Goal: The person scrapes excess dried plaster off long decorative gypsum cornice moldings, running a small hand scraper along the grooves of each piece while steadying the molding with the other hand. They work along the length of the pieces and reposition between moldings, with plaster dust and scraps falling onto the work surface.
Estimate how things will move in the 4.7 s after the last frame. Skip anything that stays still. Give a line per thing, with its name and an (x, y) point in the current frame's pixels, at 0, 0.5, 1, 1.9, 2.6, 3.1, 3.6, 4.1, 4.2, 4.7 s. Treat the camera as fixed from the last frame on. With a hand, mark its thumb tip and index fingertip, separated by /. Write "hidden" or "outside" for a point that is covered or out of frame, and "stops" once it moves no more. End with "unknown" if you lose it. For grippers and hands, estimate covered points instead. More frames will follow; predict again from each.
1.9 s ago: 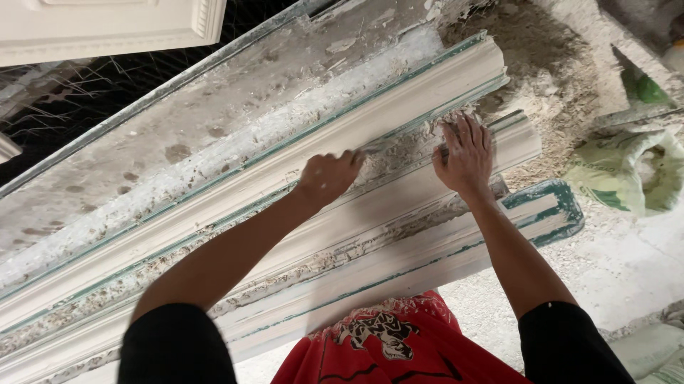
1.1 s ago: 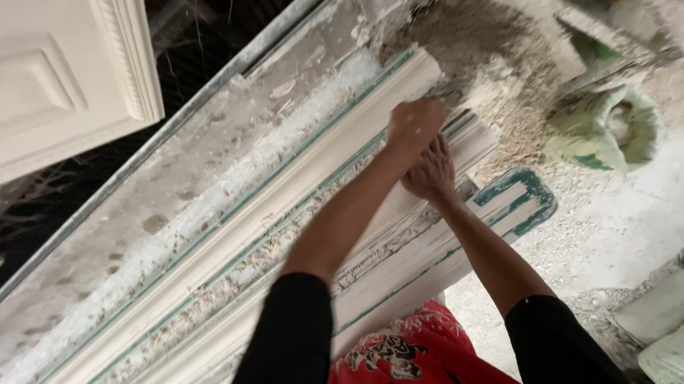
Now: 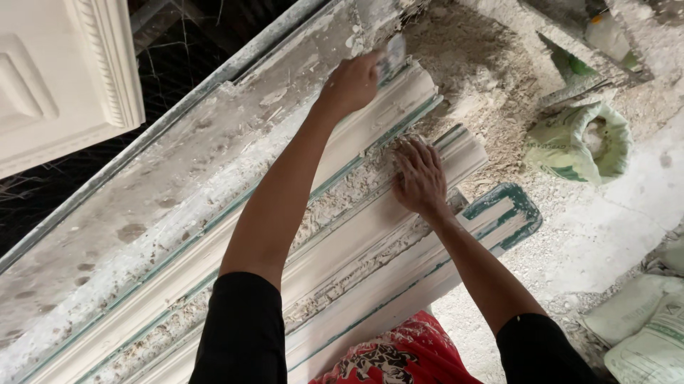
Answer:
small metal hand scraper with patterned handle: (383, 62) (354, 76) (381, 68) (318, 296) outside outside outside outside outside outside
left hand: (378, 70)/(389, 59) (351, 87)/(365, 92) (364, 94)/(374, 73) (322, 317)/(306, 299) outside outside outside outside outside outside
right hand: (398, 172)/(397, 149) (401, 171)/(398, 150) (401, 171)/(397, 152) (368, 267)/(375, 265) outside outside outside outside outside outside

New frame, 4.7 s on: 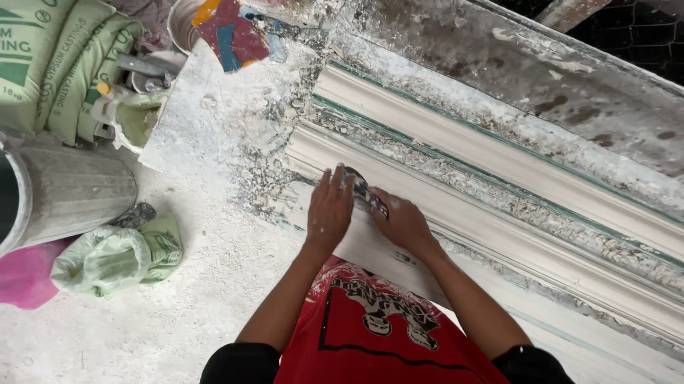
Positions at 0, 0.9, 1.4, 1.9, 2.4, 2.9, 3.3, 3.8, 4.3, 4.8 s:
small metal hand scraper with patterned handle: (367, 192) (346, 163) (353, 166) (356, 167) (327, 154) (344, 149) (345, 149) (323, 138) (307, 138) (321, 141)
left hand: (351, 195)/(349, 173) (332, 166)/(331, 157) (335, 174)/(331, 168) (330, 167)/(329, 159) (316, 161)/(315, 148) (332, 178)/(326, 156) (328, 177)/(326, 155) (320, 180)/(327, 158) (310, 158)/(317, 151) (301, 143)/(309, 135)
right hand: (374, 208)/(373, 187) (354, 177)/(356, 163) (354, 175)/(351, 159) (351, 176)/(351, 163) (334, 165)/(335, 153) (348, 159)/(347, 159) (354, 158)/(351, 158) (337, 151)/(335, 157) (313, 156)/(319, 144) (451, 245)/(470, 236)

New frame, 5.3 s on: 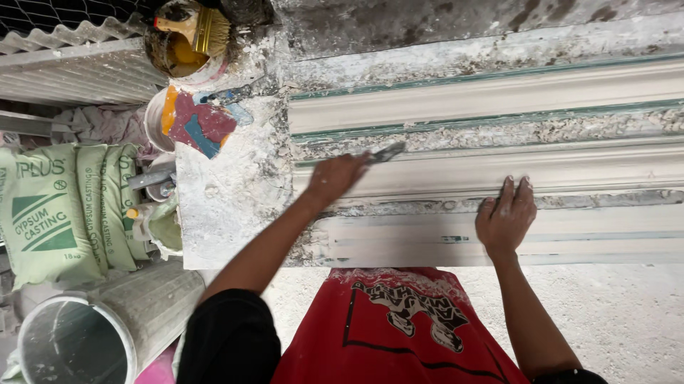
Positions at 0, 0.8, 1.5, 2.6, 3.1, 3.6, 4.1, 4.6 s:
small metal hand scraper with patterned handle: (374, 158) (305, 168) (368, 169) (413, 167) (355, 164) (346, 162) (418, 161) (444, 166)
left hand: (360, 169)/(363, 155) (288, 178)/(312, 164) (348, 184)/(364, 173) (399, 178)/(398, 170) (345, 170)/(357, 160) (341, 170)/(348, 160) (401, 170)/(421, 165) (423, 179)/(434, 170)

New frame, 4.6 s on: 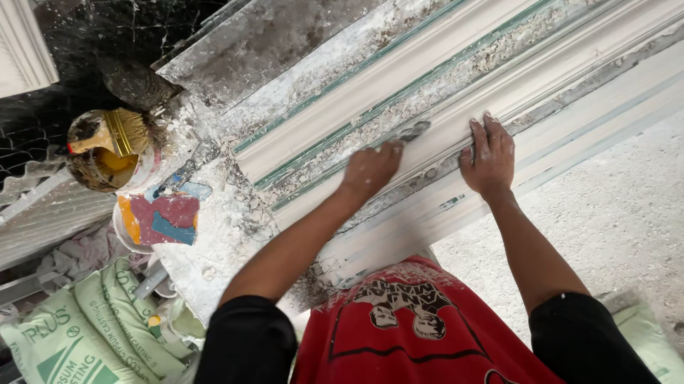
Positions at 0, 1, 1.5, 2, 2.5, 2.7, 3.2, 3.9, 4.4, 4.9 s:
small metal hand scraper with patterned handle: (400, 138) (389, 137) (378, 143) (384, 132) (371, 137) (413, 107) (394, 143) (404, 138) (438, 117) (426, 120)
left hand: (388, 159)/(393, 145) (385, 146)/(375, 155) (375, 148)/(367, 154) (386, 136)/(374, 141) (377, 139)/(364, 140) (409, 118)/(393, 122) (363, 169)/(380, 143) (376, 162)/(397, 134) (403, 139)/(422, 116) (406, 137)/(426, 121)
right hand: (470, 150)/(474, 121) (469, 154)/(471, 125) (465, 155)/(469, 126) (453, 155)/(462, 127) (505, 126)/(513, 100) (557, 87)/(569, 62) (549, 88)/(562, 63) stops

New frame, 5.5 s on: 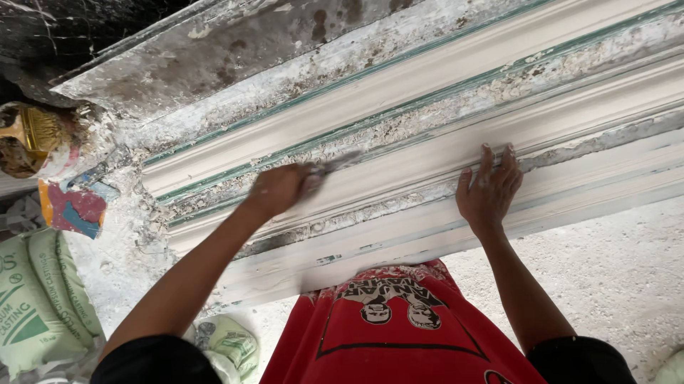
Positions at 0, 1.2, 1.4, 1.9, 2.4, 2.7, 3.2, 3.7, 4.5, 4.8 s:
small metal hand scraper with patterned handle: (325, 170) (451, 123) (407, 142) (402, 154) (414, 152) (389, 166) (455, 141) (456, 137) (468, 112) (426, 129)
left hand: (327, 177)/(324, 172) (438, 134)/(434, 133) (395, 161)/(395, 140) (388, 170)/(387, 153) (403, 162)/(411, 144) (350, 182)/(381, 163) (428, 154)/(441, 148) (433, 150)/(451, 139) (454, 124)/(454, 119) (409, 146)/(412, 135)
right hand: (468, 167)/(486, 146) (471, 166)/(489, 143) (475, 168)/(491, 143) (479, 175)/(497, 150) (480, 176)/(497, 152) (482, 180)/(497, 154) (485, 172)/(501, 147) (474, 173)/(491, 149) (597, 131)/(618, 106) (604, 130)/(625, 101)

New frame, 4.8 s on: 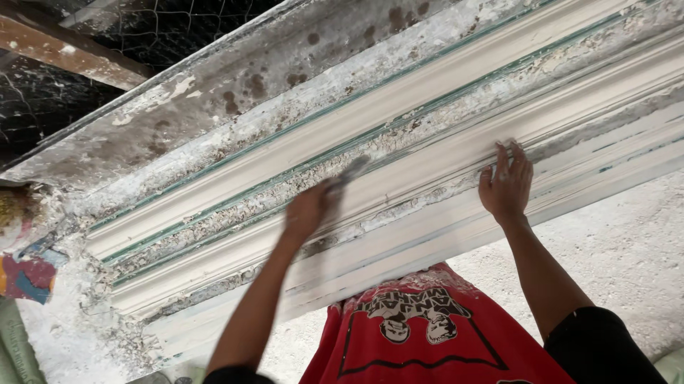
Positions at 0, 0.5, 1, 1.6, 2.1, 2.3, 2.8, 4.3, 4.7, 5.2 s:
small metal hand scraper with patterned handle: (342, 178) (386, 156) (376, 176) (400, 167) (401, 155) (390, 158) (453, 133) (461, 138) (464, 126) (536, 100)
left hand: (327, 195)/(331, 184) (376, 169)/(374, 163) (348, 190)/(370, 175) (379, 176)/(407, 165) (400, 161)/(401, 156) (385, 165)/(383, 159) (440, 148)/(441, 133) (429, 161)/(455, 142) (445, 138)/(455, 124) (506, 118)/(515, 105)
right hand: (490, 166)/(500, 142) (492, 167)/(501, 142) (488, 175)/(497, 150) (488, 174)/(497, 150) (487, 171)/(497, 146) (483, 173)/(494, 151) (499, 179)/(504, 158) (594, 128)/(604, 106) (588, 126)/(602, 102) (588, 121)/(603, 98)

